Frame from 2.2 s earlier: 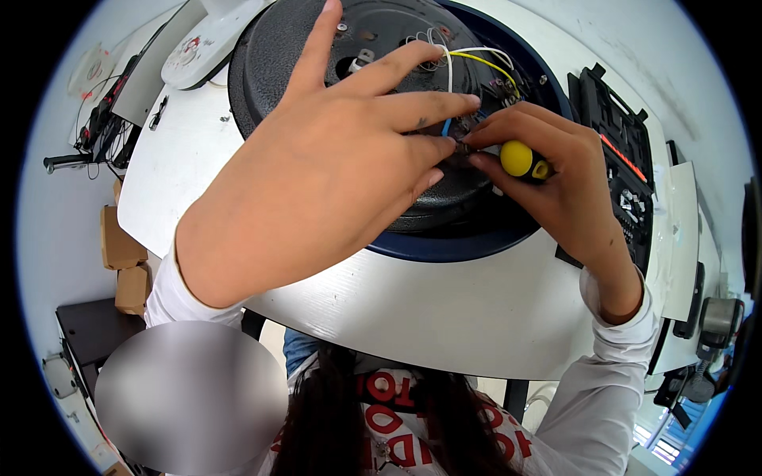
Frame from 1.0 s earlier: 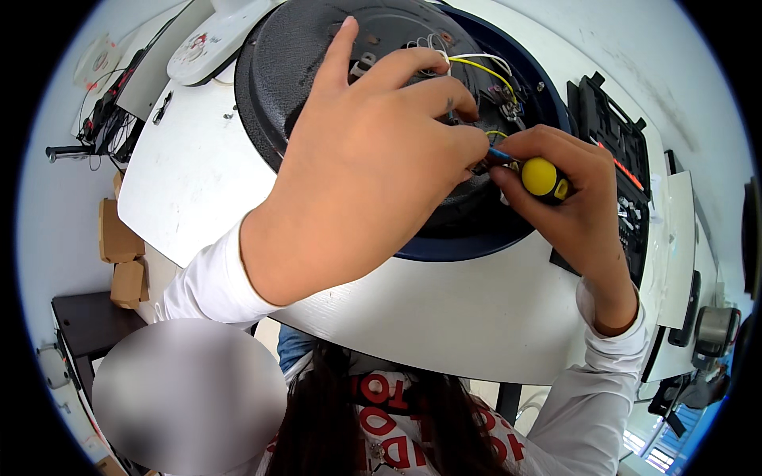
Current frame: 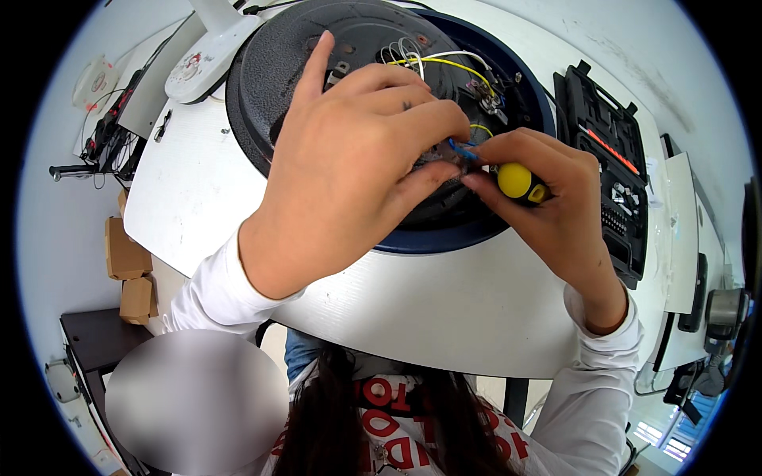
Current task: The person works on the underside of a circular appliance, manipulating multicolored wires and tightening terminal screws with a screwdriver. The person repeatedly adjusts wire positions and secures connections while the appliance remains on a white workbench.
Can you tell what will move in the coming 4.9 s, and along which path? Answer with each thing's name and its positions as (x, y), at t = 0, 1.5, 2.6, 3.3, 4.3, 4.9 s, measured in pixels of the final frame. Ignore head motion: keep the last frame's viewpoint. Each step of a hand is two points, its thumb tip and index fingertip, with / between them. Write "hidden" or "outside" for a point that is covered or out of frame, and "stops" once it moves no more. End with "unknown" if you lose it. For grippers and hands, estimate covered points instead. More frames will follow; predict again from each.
black and yellow screwdriver: (520, 183) (516, 184) (521, 188) (521, 196) (499, 174) (481, 178)
blue wire with terminal: (461, 150) (455, 145) (461, 148) (464, 144) (435, 123) (439, 109)
round dark gray metal heating plate: (366, 93) (366, 89) (367, 91) (365, 88) (345, 86) (339, 90)
left hand: (428, 165)/(444, 138) (427, 183)/(434, 173) (425, 183)/(432, 170) (430, 174)/(438, 164) (422, 208)/(406, 161) (394, 201)/(389, 154)
right hand: (469, 183)/(481, 158) (465, 182)/(478, 161) (475, 176)/(478, 160) (472, 186)/(482, 162) (465, 156)/(466, 135) (459, 163)/(453, 141)

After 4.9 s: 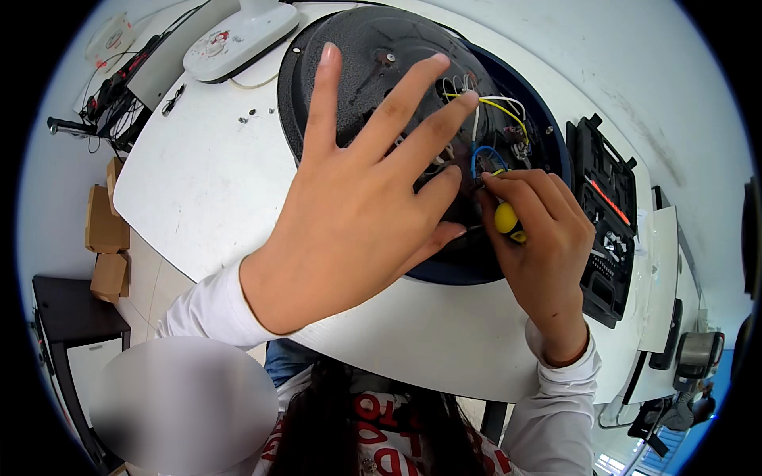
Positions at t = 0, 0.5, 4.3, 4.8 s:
left hand: (427, 229)/(435, 185) (422, 229)/(435, 189) (448, 227)/(459, 168) (441, 226)/(463, 169)

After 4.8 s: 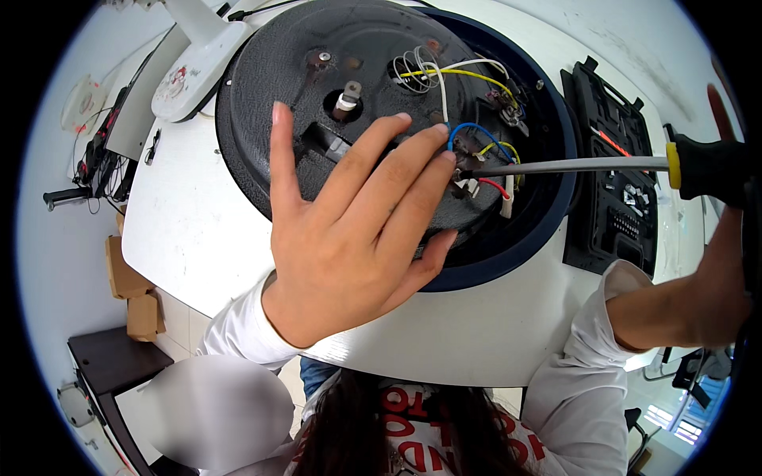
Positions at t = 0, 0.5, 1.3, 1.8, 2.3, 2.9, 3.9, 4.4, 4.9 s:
black and yellow screwdriver: hidden (670, 155) (626, 145) (649, 163) (642, 140) (664, 173) (661, 185) (665, 183) (677, 198)
blue wire with terminal: (470, 125) (470, 125) (508, 150) (501, 147) (504, 151) (479, 129) (478, 130) (482, 131) (486, 127)
round dark gray metal heating plate: (361, 113) (366, 112) (387, 103) (383, 113) (384, 109) (376, 113) (371, 111) (380, 105) (380, 105)
left hand: (432, 226)/(442, 159) (427, 223)/(433, 176) (439, 195)/(507, 135) (441, 181)/(493, 141) (443, 184)/(497, 141) (447, 186)/(491, 143) (450, 184)/(476, 159) (450, 181)/(470, 159) (451, 165)/(466, 146)

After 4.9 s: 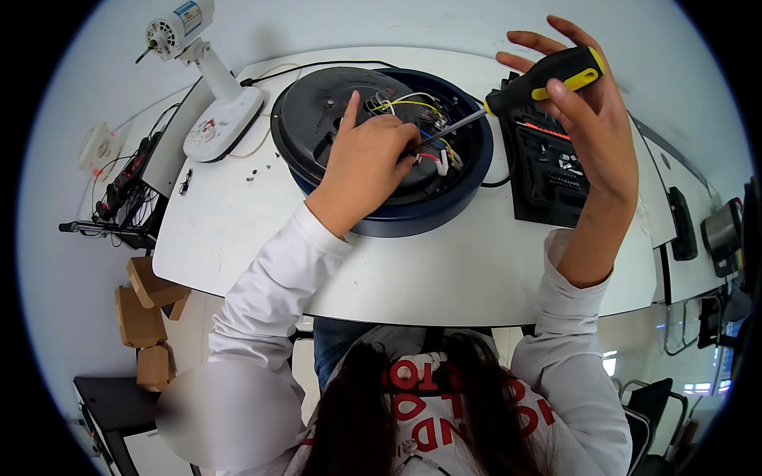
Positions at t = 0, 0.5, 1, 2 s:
right hand: (549, 70)/(540, 25) (525, 47)/(539, 47) (533, 55)/(542, 32) (545, 60)/(554, 26)

